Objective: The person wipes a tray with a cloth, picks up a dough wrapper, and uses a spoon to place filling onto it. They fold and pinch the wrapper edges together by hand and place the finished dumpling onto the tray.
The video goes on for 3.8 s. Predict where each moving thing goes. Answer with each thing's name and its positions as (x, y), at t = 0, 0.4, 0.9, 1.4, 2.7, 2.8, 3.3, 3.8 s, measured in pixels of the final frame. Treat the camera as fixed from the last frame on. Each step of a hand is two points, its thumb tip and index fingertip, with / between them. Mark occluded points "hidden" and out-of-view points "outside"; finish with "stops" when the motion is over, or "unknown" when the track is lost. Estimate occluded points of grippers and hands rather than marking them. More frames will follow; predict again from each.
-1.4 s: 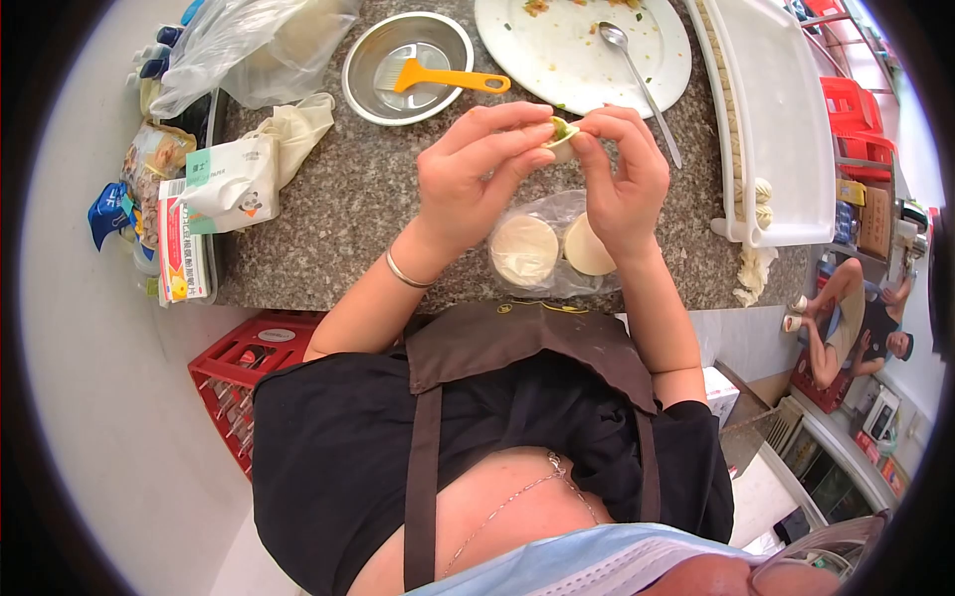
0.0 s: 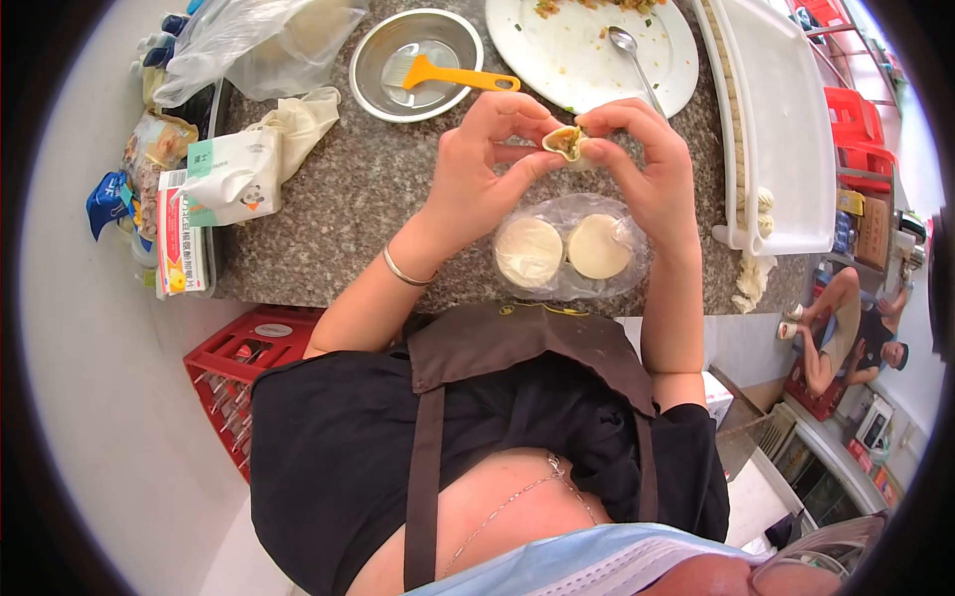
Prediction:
filled dough dumpling: (563, 145) (565, 143) (574, 146) (558, 154) (562, 146) (560, 142) (554, 161) (608, 162)
left hand: (555, 155)/(545, 115) (552, 150)/(549, 121) (551, 151)/(552, 135) (549, 145)/(549, 132) (542, 131)/(558, 115) (537, 127)/(559, 115) (536, 133)/(567, 131) (558, 144)/(567, 111)
right hand: (589, 140)/(593, 134) (585, 139)/(587, 131) (586, 139)/(589, 136) (568, 143)/(574, 135) (579, 127)/(581, 124) (595, 115)/(590, 111) (583, 142)/(577, 135) (608, 186)/(606, 138)

